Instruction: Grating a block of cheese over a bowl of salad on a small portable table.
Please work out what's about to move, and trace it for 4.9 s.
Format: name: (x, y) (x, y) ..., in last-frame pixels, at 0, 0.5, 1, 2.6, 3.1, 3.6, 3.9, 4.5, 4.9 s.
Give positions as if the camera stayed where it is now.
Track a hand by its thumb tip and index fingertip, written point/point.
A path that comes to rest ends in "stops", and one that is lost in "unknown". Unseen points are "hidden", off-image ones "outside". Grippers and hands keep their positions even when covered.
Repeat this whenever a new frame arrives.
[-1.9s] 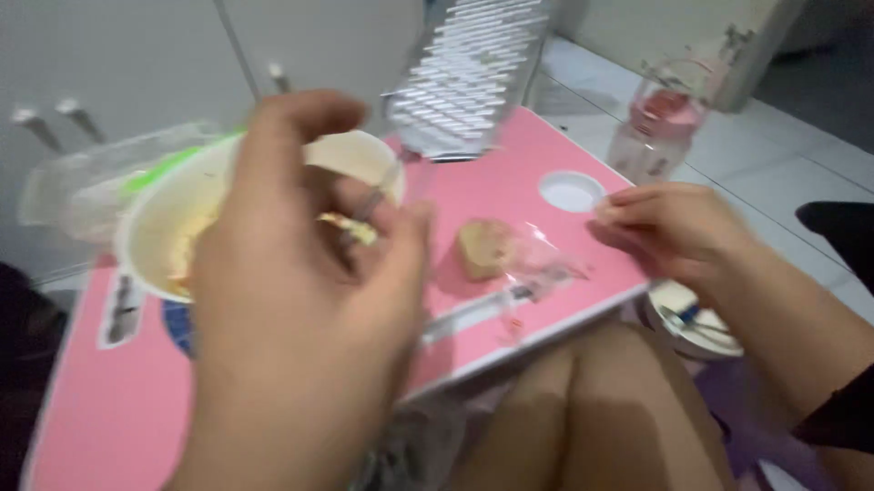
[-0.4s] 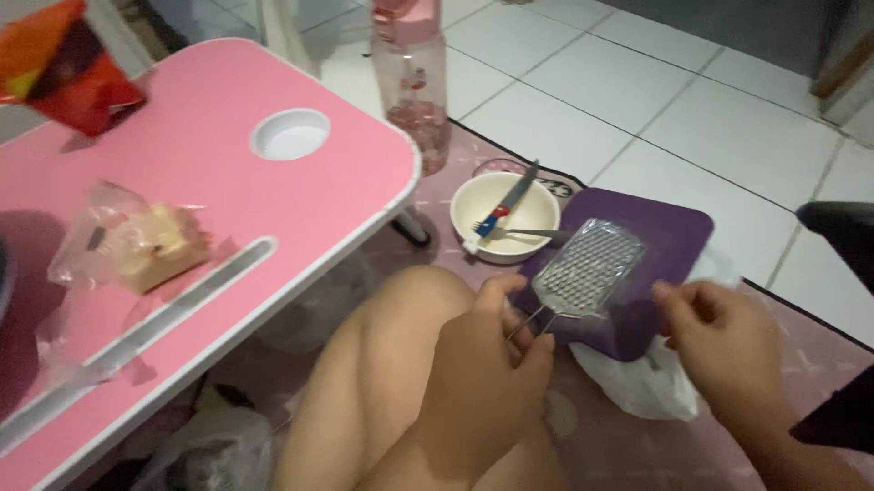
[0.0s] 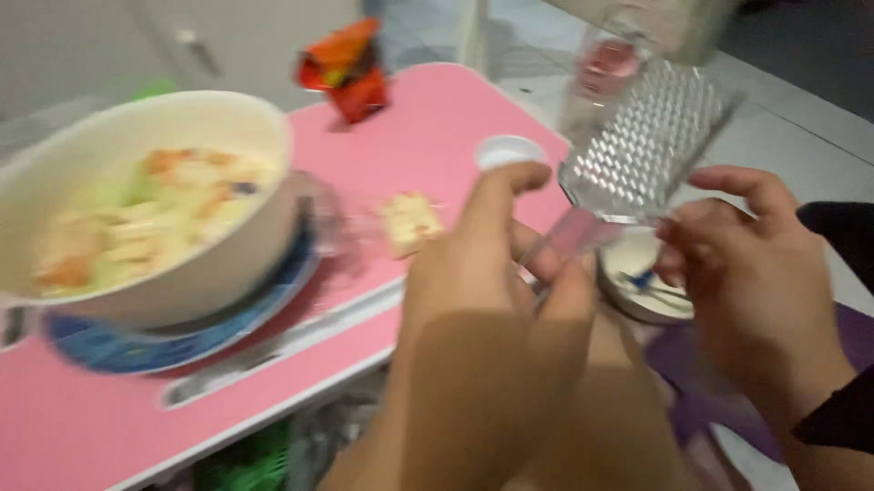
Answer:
small metal hand grater: (642, 143) outside outside (82, 107) (79, 91) outside outside outside outside
block of cheese in clear plastic wrapper: (411, 224) (411, 224) (411, 224) (411, 224) (429, 210) outside outside (20, 0) outside
left hand: (577, 272)/(542, 182) outside (22, 182)/outside (66, 192)/(29, 185) (66, 196)/(26, 196) (1, 128)/outside outside/(9, 70) outside outside
right hand: (698, 212)/(705, 185) (320, 138)/(258, 50) (202, 150)/(123, 129) (316, 96)/(311, 84) (451, 251)/(451, 187) outside outside (110, 73)/outside outside

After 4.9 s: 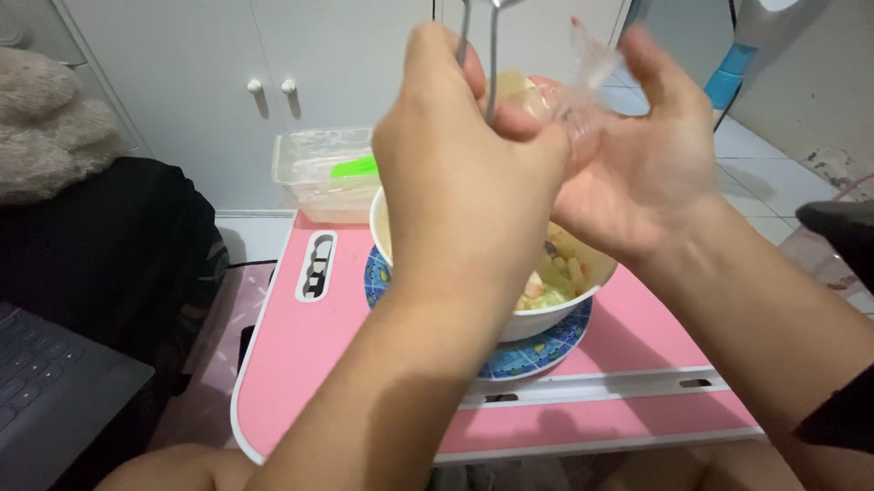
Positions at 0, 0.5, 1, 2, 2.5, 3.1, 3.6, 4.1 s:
small metal hand grater: (486, 11) (441, 81) (495, 167) (484, 183) (480, 149) (474, 111) (475, 116) (489, 141)
block of cheese in clear plastic wrapper: (522, 98) (533, 113) (533, 164) (506, 176) (546, 141) (559, 155) (563, 148) (555, 124)
left hand: (547, 121)/(477, 80) (482, 164)/(443, 188) (498, 237)/(522, 245) (504, 239)/(505, 239) (498, 213)/(504, 214) (581, 190)/(519, 178) (615, 193)/(524, 183) (595, 243)/(516, 219)
right hand: (623, 43)/(497, 70) (588, 100)/(569, 65) (546, 144)/(537, 52) (511, 132)/(512, 126) (599, 61)/(560, 74) (587, 90)/(547, 102) (577, 153)/(549, 113) (569, 135)/(573, 67)

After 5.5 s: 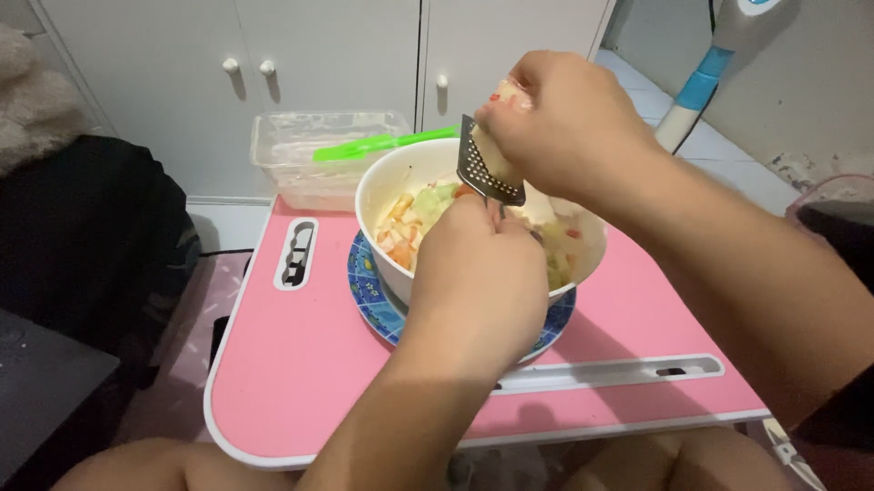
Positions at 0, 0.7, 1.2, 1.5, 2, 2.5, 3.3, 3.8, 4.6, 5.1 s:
small metal hand grater: (481, 166) (481, 178) (479, 183) (451, 174) (432, 170) (431, 174) (472, 173) (452, 167) (452, 167) (460, 171)
block of cheese in clear plastic wrapper: (503, 125) (503, 128) (504, 125) (486, 125) (469, 136) (467, 149) (499, 111) (491, 133) (477, 120) (484, 111)
left hand: (510, 210)/(511, 204) (485, 221)/(498, 236) (477, 231)/(489, 243) (460, 227)/(470, 242) (456, 223)/(472, 231) (455, 227)/(471, 237) (474, 223)/(485, 239) (461, 223)/(468, 232) (462, 220)/(468, 233) (468, 230)/(472, 242)
right hand: (489, 115)/(514, 101) (485, 124)/(510, 96) (482, 125)/(499, 106) (461, 133)/(479, 98) (448, 146)/(459, 110) (450, 153)/(457, 122) (475, 111)/(494, 88) (470, 130)/(485, 113) (460, 112)/(476, 103) (464, 115)/(486, 80)

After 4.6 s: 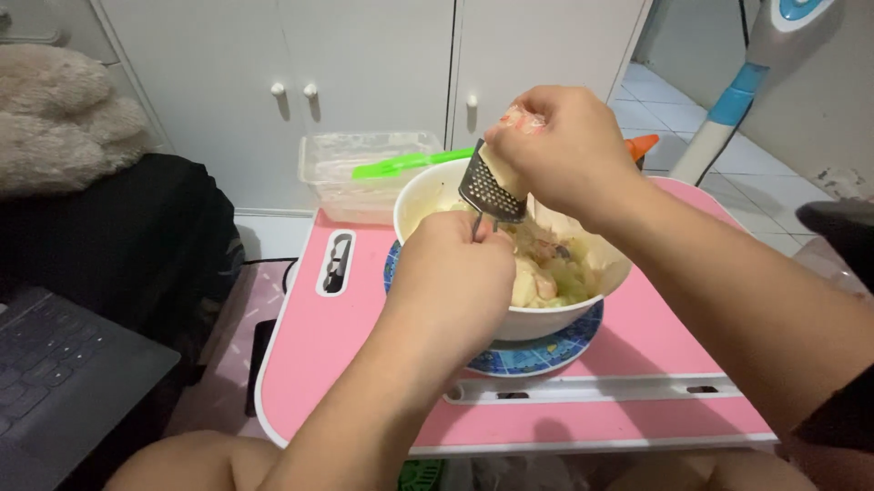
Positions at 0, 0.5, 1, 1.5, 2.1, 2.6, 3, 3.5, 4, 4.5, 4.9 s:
small metal hand grater: (489, 187) (496, 191) (510, 193) (498, 185) (508, 188) (487, 182) (482, 165) (518, 178) (518, 166) (529, 189) (537, 191)
block of cheese in clear plastic wrapper: (511, 142) (518, 133) (529, 129) (523, 126) (527, 127) (515, 139) (516, 139) (526, 117) (538, 116) (535, 123) (556, 143)
left hand: (498, 236)/(502, 249) (504, 245)/(506, 257) (511, 243)/(514, 256) (506, 235)/(514, 244) (517, 237)/(523, 244) (511, 230)/(509, 238) (535, 243)/(521, 242) (559, 249)/(537, 241) (578, 250)/(546, 237) (578, 262)/(553, 248) (569, 252)/(560, 256)
right hand: (496, 135)/(510, 126) (499, 138)/(520, 105) (506, 136)/(523, 104) (500, 137)/(515, 101) (509, 134)/(522, 106) (493, 145)/(514, 116) (499, 134)/(524, 117) (512, 105)/(526, 105) (533, 108)/(548, 103) (527, 114)/(545, 107) (538, 135)/(554, 124)

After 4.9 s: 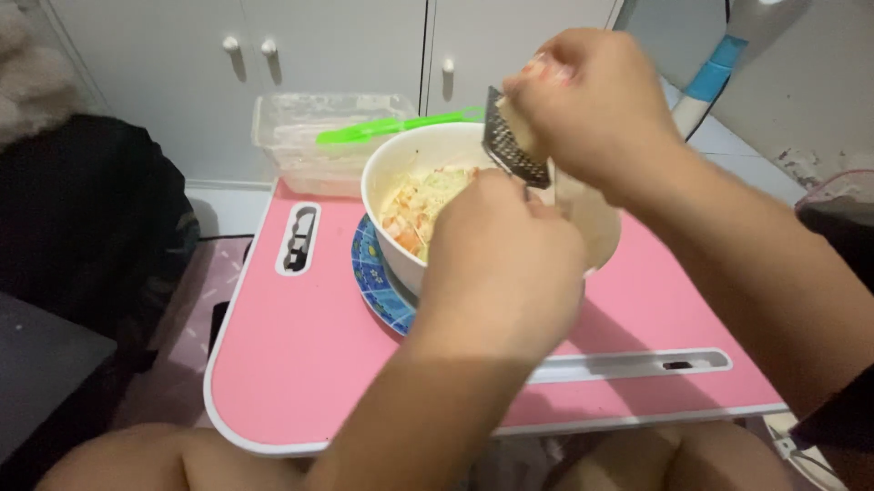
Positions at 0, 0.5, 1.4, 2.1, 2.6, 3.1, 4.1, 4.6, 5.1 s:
small metal hand grater: (511, 143) (528, 158) (574, 165) (557, 160) (545, 166) (538, 170) (561, 187) (558, 185) (559, 170)
block of cheese in clear plastic wrapper: (533, 95) (563, 128) (603, 123) (618, 118) (593, 108) (580, 129) (576, 135) (564, 132) (568, 105)
left hand: (544, 209)/(534, 216) (575, 219)/(565, 225) (592, 231)/(596, 237) (571, 224)/(567, 227) (563, 226)/(564, 219) (562, 231)/(567, 211) (600, 247)/(588, 250) (598, 255)/(584, 244) (598, 222)/(587, 236)
right hand: (514, 85)/(532, 75) (542, 112)/(554, 102) (584, 114)/(592, 102) (632, 98)/(621, 95) (587, 147)/(608, 81) (575, 162)/(593, 89) (575, 128)/(576, 117) (550, 125)/(556, 126) (551, 107)/(569, 82)

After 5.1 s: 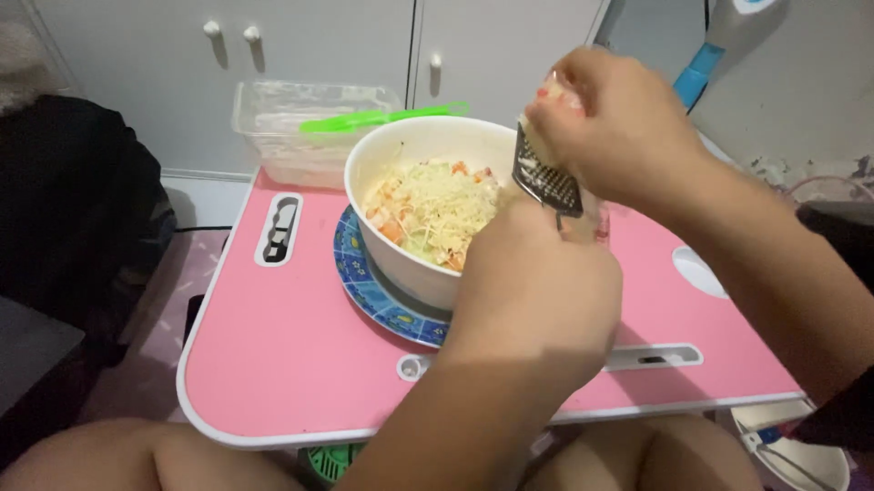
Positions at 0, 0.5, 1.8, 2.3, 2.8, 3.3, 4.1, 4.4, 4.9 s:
small metal hand grater: (544, 175) (543, 187) (522, 181) (526, 190) (514, 178) (506, 159) (506, 171) (522, 176) (494, 186)
block of cheese in clear plastic wrapper: (553, 112) (564, 130) (540, 129) (535, 137) (541, 143) (550, 143) (531, 130) (567, 105) (515, 143)
left hand: (582, 227)/(571, 241) (591, 222)/(561, 236) (554, 231)/(552, 241) (556, 243)/(554, 246) (592, 236)/(583, 260) (550, 223)/(547, 239) (565, 235)/(552, 235) (530, 227)/(544, 223) (532, 234)/(540, 229)
right hand: (537, 113)/(554, 90) (539, 138)/(569, 100) (521, 130)/(535, 105) (516, 145)/(522, 108) (521, 153)/(524, 119) (528, 144)/(538, 127) (513, 127)/(525, 109) (525, 125)/(521, 107) (504, 138)/(499, 126)

